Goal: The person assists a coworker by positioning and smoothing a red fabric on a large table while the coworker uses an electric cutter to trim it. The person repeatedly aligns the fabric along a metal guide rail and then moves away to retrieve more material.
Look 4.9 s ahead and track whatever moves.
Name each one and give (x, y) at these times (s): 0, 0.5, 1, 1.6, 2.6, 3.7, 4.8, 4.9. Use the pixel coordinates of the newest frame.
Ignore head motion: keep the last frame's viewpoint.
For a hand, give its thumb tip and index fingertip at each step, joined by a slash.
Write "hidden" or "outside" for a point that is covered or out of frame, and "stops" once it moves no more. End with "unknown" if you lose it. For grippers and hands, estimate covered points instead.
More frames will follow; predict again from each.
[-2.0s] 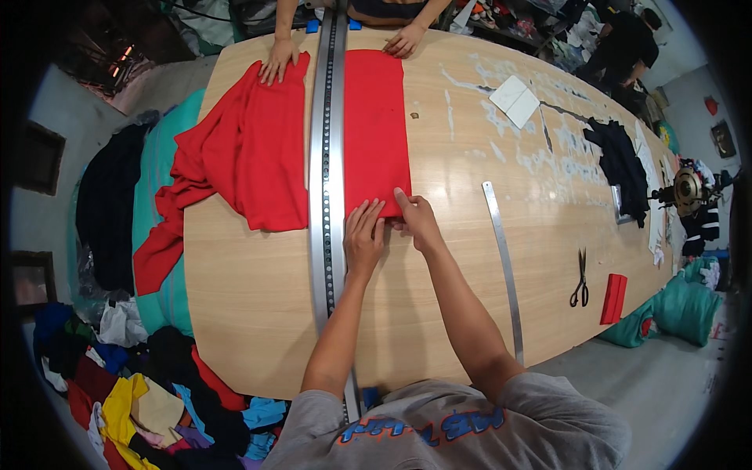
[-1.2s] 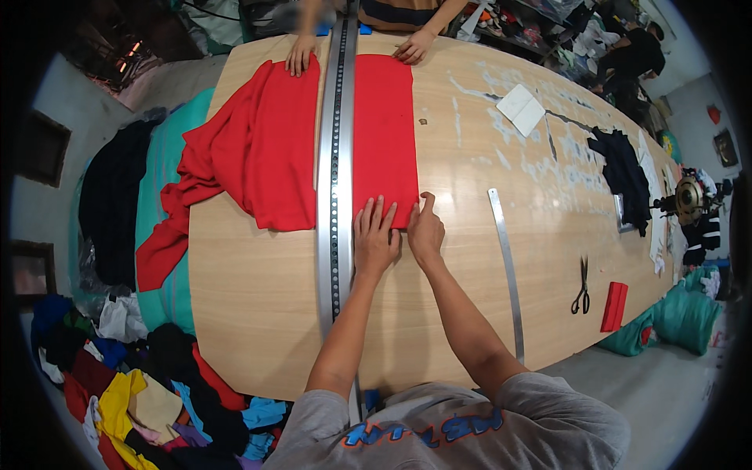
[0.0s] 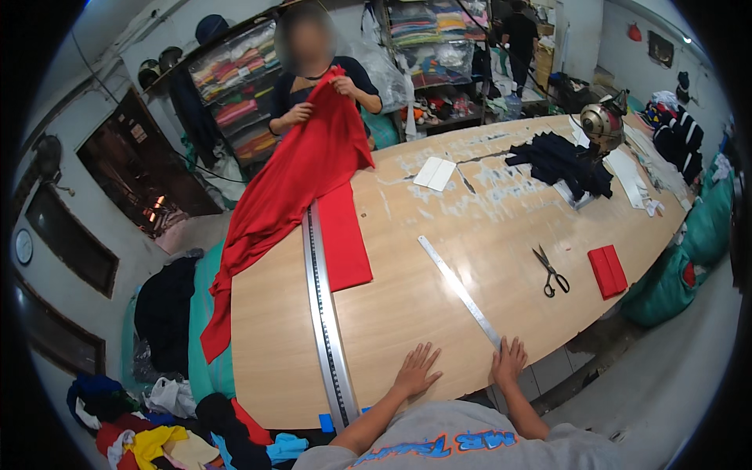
steel ruler: (459, 290) (463, 297) (469, 293) (395, 432) (394, 455) (461, 282) (483, 276) (481, 274)
left hand: (441, 372)/(438, 348) (440, 368)/(431, 348) (474, 354)/(469, 347) (512, 287)/(495, 297) (397, 324)/(414, 327) (374, 364)/(383, 366) (273, 342)/(281, 343) (272, 340)/(281, 341)
right hand: (496, 354)/(505, 338) (501, 355)/(504, 346) (512, 354)/(516, 346) (515, 409)/(521, 401) (515, 410)/(517, 405) (499, 352)/(505, 351) (498, 337)/(506, 320) (493, 333)/(500, 316)

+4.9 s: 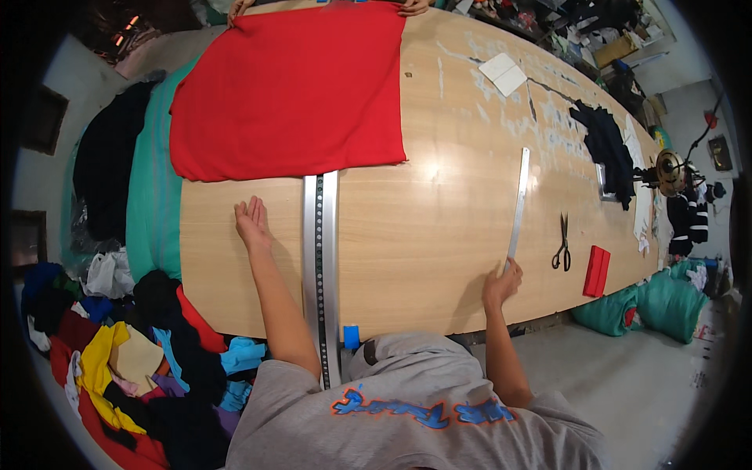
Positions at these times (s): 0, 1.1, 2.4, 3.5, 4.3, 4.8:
left hand: (238, 203)/(247, 201) (261, 153)/(267, 161) (261, 155)/(259, 163) (258, 156)/(251, 162) (435, 145)/(428, 123) (479, 258)/(483, 234)
right hand: (497, 271)/(511, 258) (400, 161)/(403, 170) (404, 158)/(408, 169) (406, 161)/(409, 172) (512, 227)/(525, 222) (513, 224)/(525, 217)

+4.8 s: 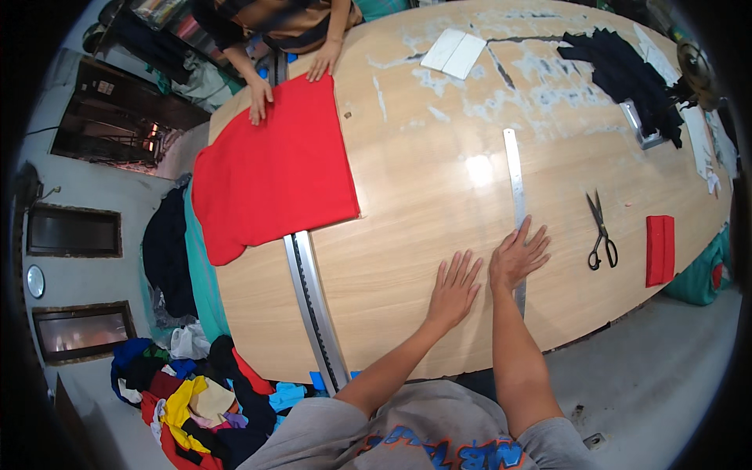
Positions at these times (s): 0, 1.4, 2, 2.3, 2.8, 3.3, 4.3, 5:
long metal guide rail: (301, 258) (301, 258) (301, 258) (301, 258) (301, 258) (321, 261) (305, 226) (295, 244)
left hand: (481, 285)/(478, 257) (525, 333)/(519, 297) (476, 320)/(472, 287) (446, 316)/(443, 288) (333, 384)/(327, 381) (353, 413)/(366, 419) (347, 411)/(346, 415) (304, 346)/(314, 351)
right hand: (518, 232)/(533, 217) (525, 304)/(535, 290) (520, 305)/(533, 292) (515, 300)/(531, 282) (525, 294)/(535, 278) (331, 260)/(315, 227) (364, 273)/(349, 252) (519, 337)/(535, 324)

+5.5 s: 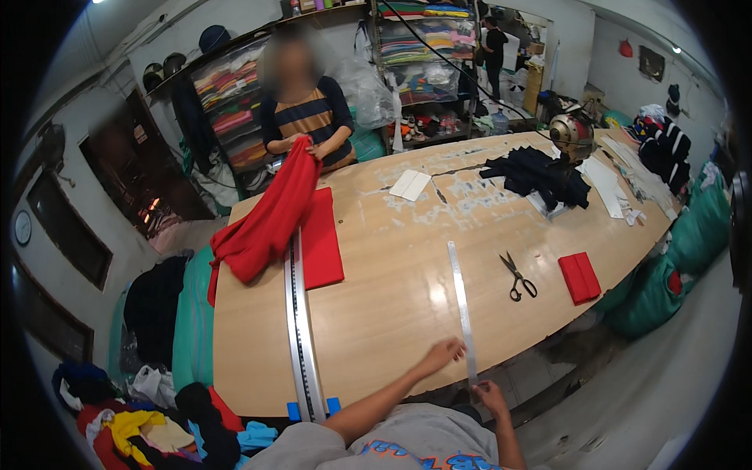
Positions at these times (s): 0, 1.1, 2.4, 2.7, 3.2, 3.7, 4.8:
left hand: (458, 345)/(462, 352) (424, 377)/(427, 382) (423, 375)/(427, 379) (389, 373)/(394, 375) (368, 371)/(376, 373) stops
right hand: (472, 388)/(478, 383) (474, 392)/(471, 396) (497, 369)/(489, 380) (484, 371)/(477, 382) (482, 371)/(479, 385) stops

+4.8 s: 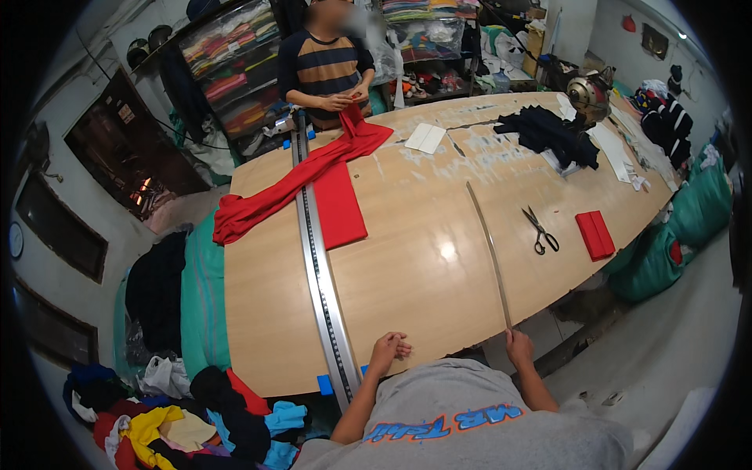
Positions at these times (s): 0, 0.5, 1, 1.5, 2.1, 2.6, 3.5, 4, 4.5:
right hand: (509, 331)/(511, 335) (507, 332)/(509, 334) (505, 335)/(508, 334) (506, 336)/(511, 335) (503, 338)/(508, 338) (504, 340)/(507, 337) (502, 340)/(508, 338) stops

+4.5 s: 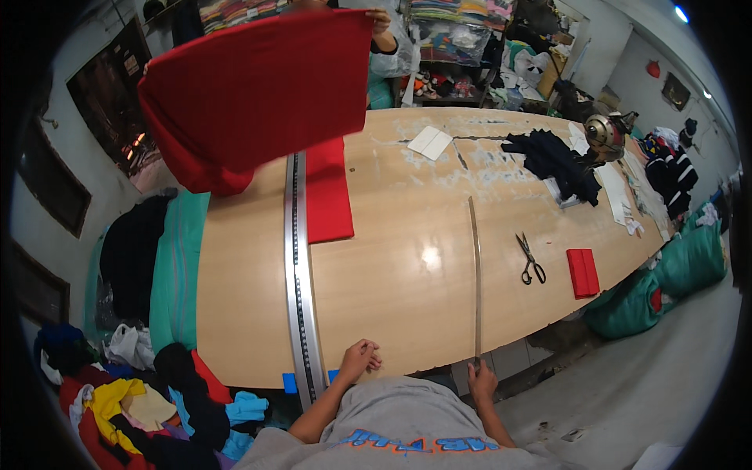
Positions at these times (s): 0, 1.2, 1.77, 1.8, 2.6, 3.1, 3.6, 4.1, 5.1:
steel ruler: (478, 276) (479, 246) stops
large red fabric: (259, 94) (272, 194) (270, 197) (269, 199) (267, 198) (266, 201) (266, 202) (270, 199) (291, 190)
left hand: (373, 344)/(378, 349) (269, 249)/(272, 254) (271, 248)/(278, 254) (271, 249)/(278, 254) (269, 249)/(277, 255) (269, 247)/(278, 252) (269, 248)/(274, 254) (267, 249)/(272, 256) (362, 314)/(353, 297)
right hand: (470, 366)/(479, 367) (362, 236)/(375, 237) (366, 233)/(369, 244) (365, 232)/(368, 244) (359, 233)/(362, 239) (357, 229)/(360, 235) (359, 231)/(362, 237) (374, 238)/(376, 242) (482, 282)/(496, 274)

